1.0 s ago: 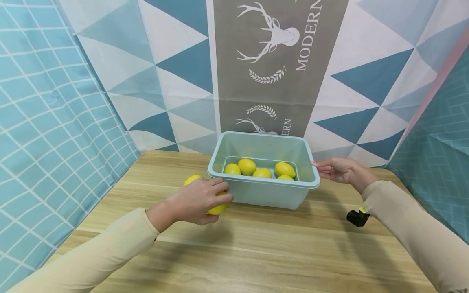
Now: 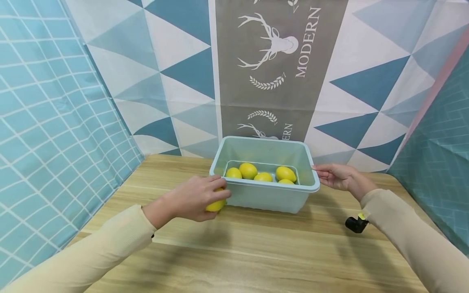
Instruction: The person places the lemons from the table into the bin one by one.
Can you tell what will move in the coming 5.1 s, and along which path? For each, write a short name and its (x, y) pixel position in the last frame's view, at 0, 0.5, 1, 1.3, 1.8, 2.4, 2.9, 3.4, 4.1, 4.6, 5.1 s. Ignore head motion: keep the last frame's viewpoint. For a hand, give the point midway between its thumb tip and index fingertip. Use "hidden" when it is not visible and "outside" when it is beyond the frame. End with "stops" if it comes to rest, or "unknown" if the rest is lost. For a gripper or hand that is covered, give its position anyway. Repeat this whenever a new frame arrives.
yellow lemon: (214, 203) (223, 193) (223, 179) (229, 160) (240, 145) (248, 142) (253, 148) (254, 158) (243, 167) hidden hidden
left hand: (218, 205) (225, 196) (223, 183) (229, 167) (241, 150) (248, 148) (253, 155) (251, 167) (248, 174) (253, 174) (252, 173)

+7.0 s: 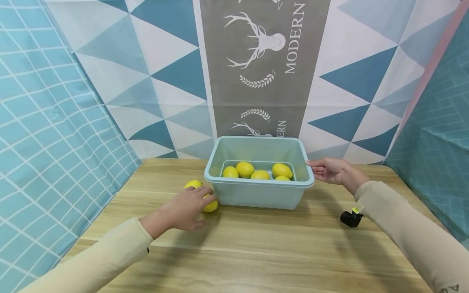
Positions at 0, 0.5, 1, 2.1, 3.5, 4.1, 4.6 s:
yellow lemon: (208, 203) (208, 203) (204, 212) (207, 216) (210, 217) (213, 217) (216, 213)
left hand: (206, 213) (203, 209) (202, 215) (209, 222) (211, 222) (214, 222) (217, 218)

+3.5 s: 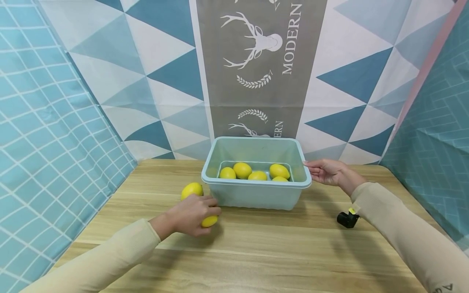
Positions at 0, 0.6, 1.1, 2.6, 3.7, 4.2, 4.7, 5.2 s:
yellow lemon: (207, 219) (210, 218) (213, 214) (225, 196) (226, 162) (235, 143) (244, 140) (252, 143)
left hand: (208, 224) (211, 224) (214, 219) (224, 202) (226, 169) (235, 149) (245, 146) (254, 149)

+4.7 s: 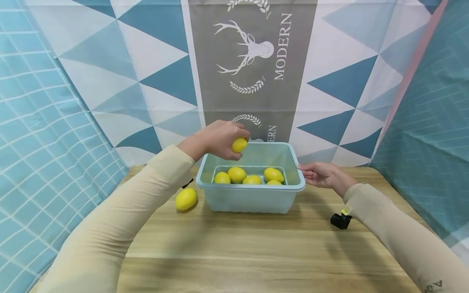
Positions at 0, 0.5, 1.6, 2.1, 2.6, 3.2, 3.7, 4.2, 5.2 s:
yellow lemon: (238, 144) (246, 147) (257, 161) (254, 175) stops
left hand: (239, 150) (248, 153) (257, 167) (257, 163) (246, 163) (232, 175) (218, 181) (198, 181) (182, 188)

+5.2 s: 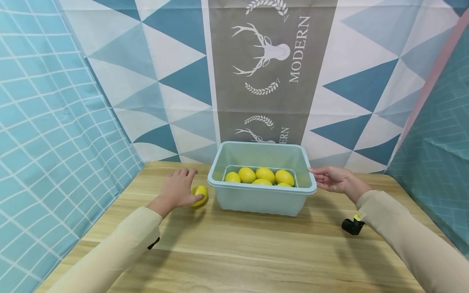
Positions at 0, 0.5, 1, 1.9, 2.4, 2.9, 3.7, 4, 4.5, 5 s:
yellow lemon: (198, 195) (199, 193) (204, 194) (195, 192) (191, 192) (189, 189) (191, 180) (192, 178) (192, 174) (193, 171)
left hand: (194, 185) (199, 191) (206, 196) (195, 193) (192, 193) (188, 191) (191, 182) (192, 180) (193, 178) (195, 175)

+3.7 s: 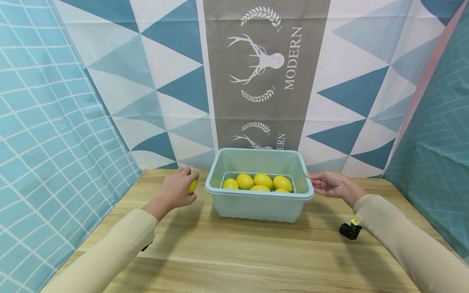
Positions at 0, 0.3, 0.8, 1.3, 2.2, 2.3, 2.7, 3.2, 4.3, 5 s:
yellow lemon: (189, 186) (190, 184) (190, 180) (191, 177) (204, 163) (206, 161) (215, 157) (226, 154) (253, 152) (272, 161)
left hand: (189, 188) (190, 186) (191, 184) (193, 181) (205, 166) (207, 165) (216, 162) (228, 159) (255, 157) (272, 169)

